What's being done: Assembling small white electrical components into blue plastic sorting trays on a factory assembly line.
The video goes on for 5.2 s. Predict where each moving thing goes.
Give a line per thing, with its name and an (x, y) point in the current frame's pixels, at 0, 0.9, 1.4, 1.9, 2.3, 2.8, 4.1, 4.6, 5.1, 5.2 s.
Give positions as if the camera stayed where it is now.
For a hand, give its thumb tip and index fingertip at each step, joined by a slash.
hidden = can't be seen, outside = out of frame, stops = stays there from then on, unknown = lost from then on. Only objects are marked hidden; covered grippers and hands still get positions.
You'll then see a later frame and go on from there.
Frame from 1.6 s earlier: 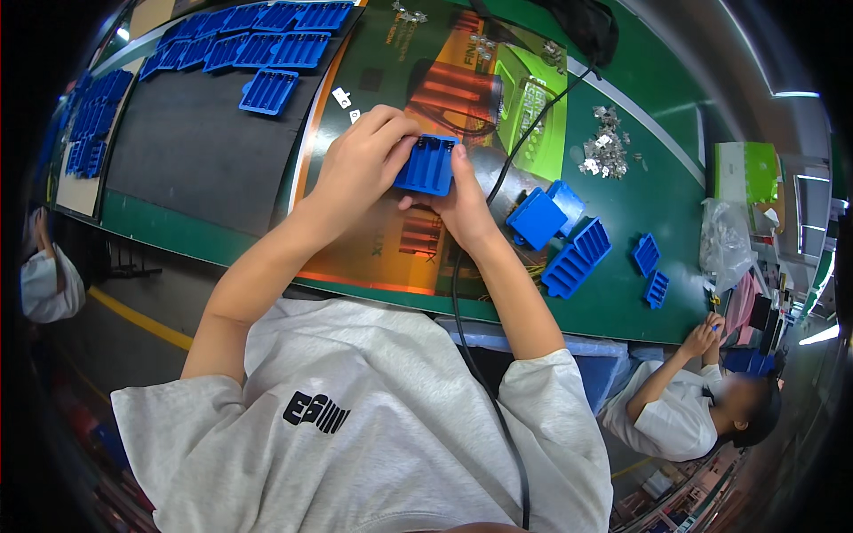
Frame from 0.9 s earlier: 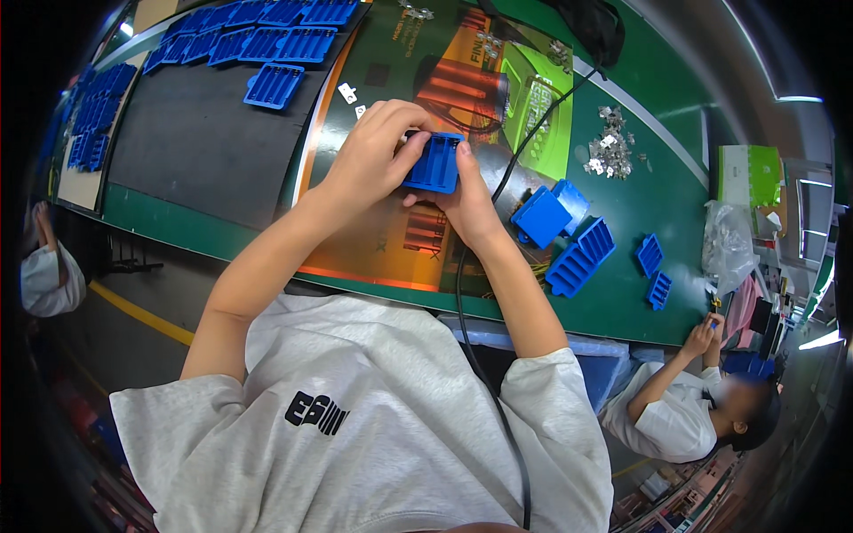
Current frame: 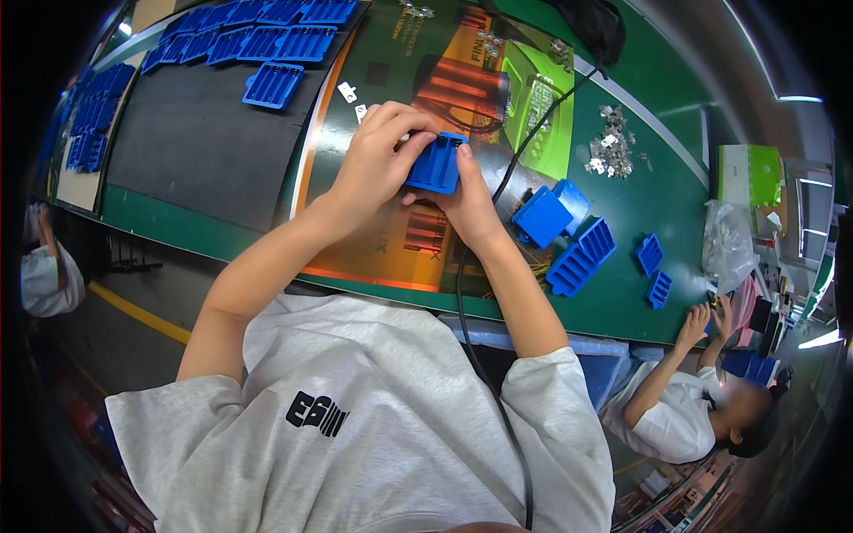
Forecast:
blue plastic slotted tray: (435, 163) (451, 157) (453, 184) (451, 189) (450, 173) (448, 168) (380, 160) (625, 292) (645, 292) (643, 277)
left hand: (426, 136)/(429, 127) (435, 142)/(440, 119) (439, 185)/(449, 150) (444, 189)/(444, 155) (443, 163)/(447, 123) (432, 143)/(435, 122) (370, 143)/(378, 121) (378, 214)/(400, 207) (457, 500)/(495, 502) outside
right hand: (466, 141)/(420, 142) (441, 162)/(447, 130) (431, 187)/(458, 159) (431, 190)/(454, 168) (444, 168)/(451, 156) (484, 148)/(437, 147) (436, 178)/(431, 140) (634, 296)/(634, 295) (666, 291)/(664, 290) (661, 277)/(662, 281)

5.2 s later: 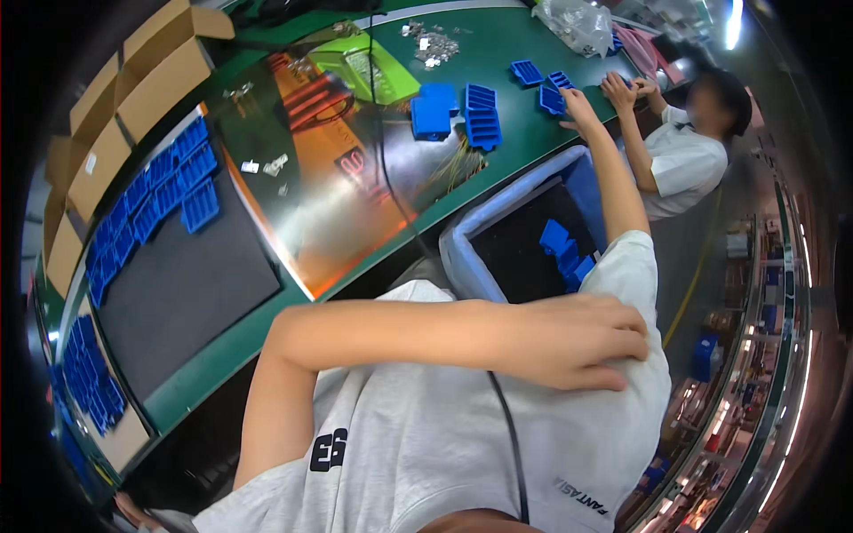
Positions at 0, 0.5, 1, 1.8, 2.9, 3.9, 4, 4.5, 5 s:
blue plastic slotted tray: (482, 129) (482, 129) (472, 92) (313, 144) (324, 136) (334, 122) (335, 121) (348, 105) (328, 135)
left hand: (617, 375)/(639, 351) outside/(510, 528) (275, 227)/(289, 229) (290, 154)/(292, 152) (305, 158)/(309, 153) (299, 48)/(298, 48) (334, 30)/(331, 28) (358, 31)/(356, 29) (277, 120)/(290, 113)
right hand: (562, 89)/(568, 93) (498, 119)/(523, 107) (463, 89)/(459, 84) (331, 109)/(314, 130) (350, 96)/(316, 123) (364, 86)/(315, 104) (365, 85)/(318, 101) (381, 79)/(331, 88) (357, 90)/(311, 124)

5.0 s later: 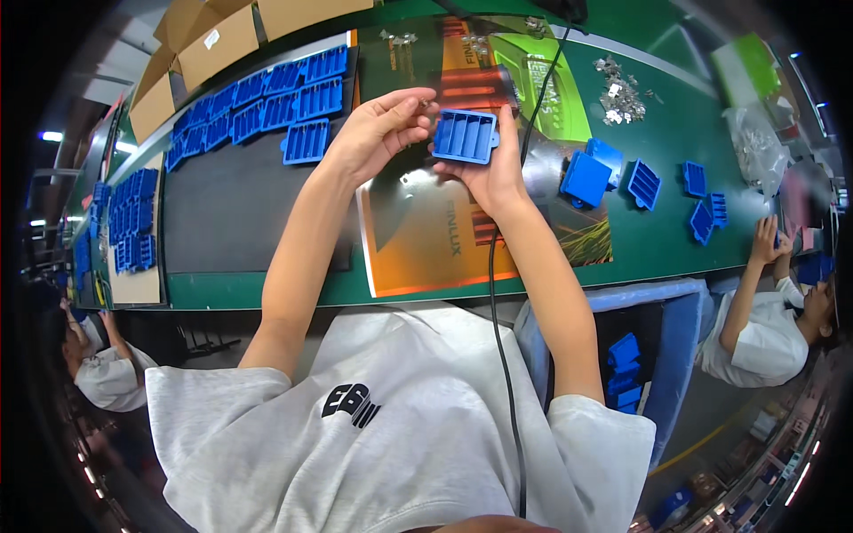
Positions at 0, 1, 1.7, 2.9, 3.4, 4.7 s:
blue plastic slotted tray: (464, 136) (434, 160) (437, 158) (435, 162) (435, 159) (477, 124)
small metal spring contact: (429, 104) (444, 135) hidden hidden hidden hidden
left hand: (414, 97)/(432, 93) (435, 130)/(436, 114) (436, 140)/(440, 126) (434, 141)/(436, 130) (430, 130)/(432, 120) (464, 52)/(478, 41)
right hand: (515, 105)/(450, 115) (461, 128)/(420, 132) (467, 128)/(425, 135) (471, 121)/(425, 142) (472, 117)/(431, 136) (500, 112)/(472, 113)

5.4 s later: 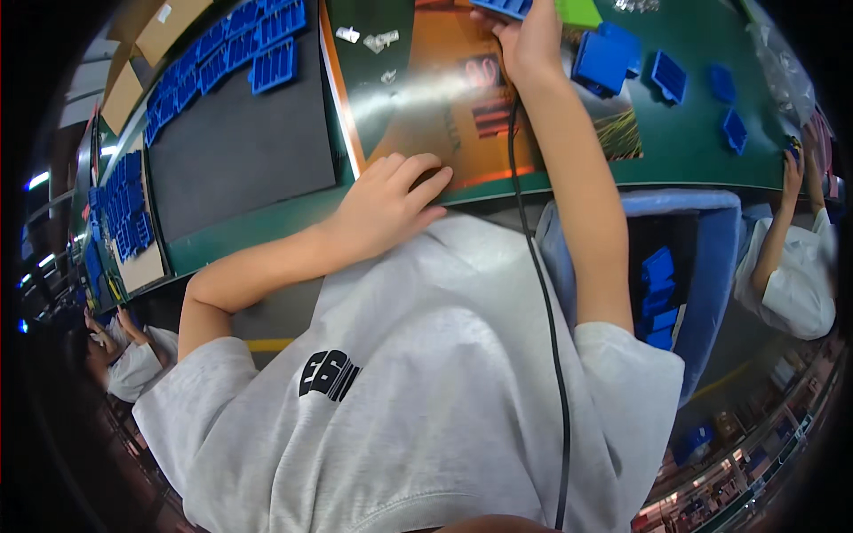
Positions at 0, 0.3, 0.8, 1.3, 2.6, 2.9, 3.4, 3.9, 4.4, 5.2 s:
blue plastic slotted tray: (503, 3) (492, 16) (426, 42) (431, 29) (418, 49) (407, 64) (411, 63) (404, 65) (406, 64) (395, 61)
silver metal contact plate: hidden hidden (374, 45) (389, 43) (360, 46) (353, 44) (378, 40) (379, 41) (382, 40) hidden
left hand: (436, 208)/(448, 175) (433, 213)/(439, 200) (366, 33)/(368, 28) (377, 45)/(385, 39) (351, 35)/(352, 30) (347, 43)/(344, 36) (365, 47)/(366, 40) (366, 53)/(368, 43) (369, 52)/(372, 40) (354, 46)/(372, 50)
right hand: outside outside (439, 16)/(415, 30) (453, 2)/(406, 19) (428, 26)/(410, 40) (411, 40)/(399, 54) (415, 37)/(401, 51) (411, 41)/(396, 56) (413, 40)/(396, 55) (402, 77)/(385, 33)

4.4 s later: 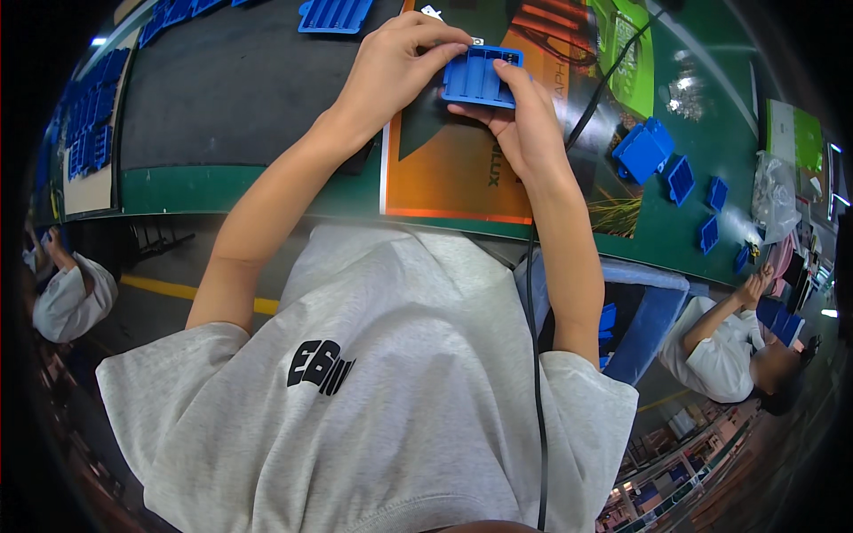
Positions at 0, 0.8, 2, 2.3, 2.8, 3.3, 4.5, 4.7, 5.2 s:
blue plastic slotted tray: (482, 76) (486, 75) (467, 76) (497, 62) (552, 46) (556, 49) (497, 67) (494, 69) (495, 74)
silver metal contact plate: (476, 43) hidden (462, 30) (447, 8) hidden hidden hidden hidden hidden
small metal contact tab: hidden hidden hidden hidden hidden outside (492, 36) (490, 37) hidden
left hand: (458, 47)/(464, 36) (458, 38)/(468, 51) (456, 45)/(464, 55) (455, 18)/(457, 21) outside outside (481, 36)/(487, 29) (477, 36)/(483, 27) (481, 47)/(487, 38)
right hand: (506, 59)/(474, 60) (477, 89)/(493, 43) (457, 96)/(483, 45) (482, 69)/(504, 39) (544, 43)/(536, 28) (561, 43)/(540, 32) (515, 57)/(487, 49) (511, 57)/(486, 51) (502, 60)/(479, 53)

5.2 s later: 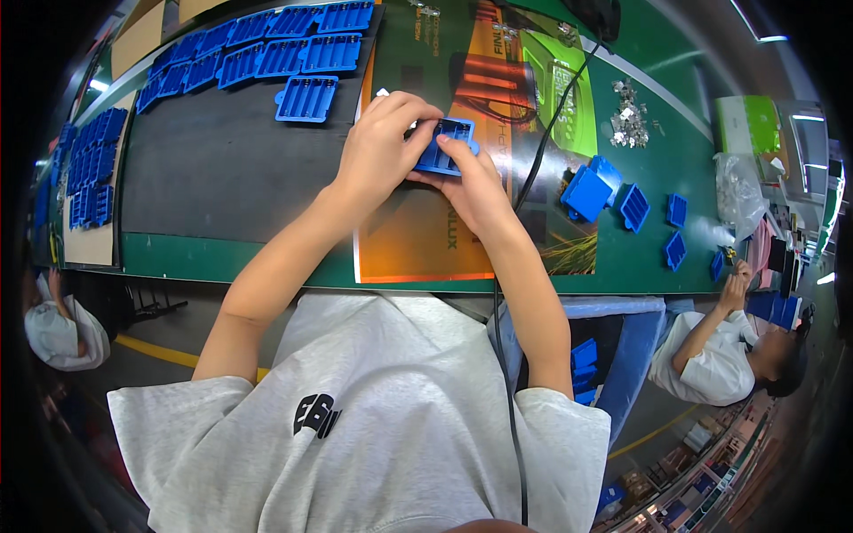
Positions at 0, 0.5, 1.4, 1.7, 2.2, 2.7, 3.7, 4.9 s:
blue plastic slotted tray: (444, 147) (444, 147) (435, 144) (437, 142) (432, 139) (435, 136) (439, 133) (682, 252)
left hand: (429, 125)/(434, 115) (424, 123)/(428, 113) (414, 117)/(414, 118) (420, 114)/(420, 114) (412, 113)/(409, 115) (408, 114)/(410, 120) (404, 105)/(417, 110) (222, 268)/(214, 251)
right hand: (448, 133)/(429, 129) (446, 136)/(429, 130) (439, 132)/(431, 135) (441, 127)/(436, 133) (439, 131)/(440, 142) (440, 132)/(442, 140) (444, 132)/(445, 137) (691, 230)/(692, 245)

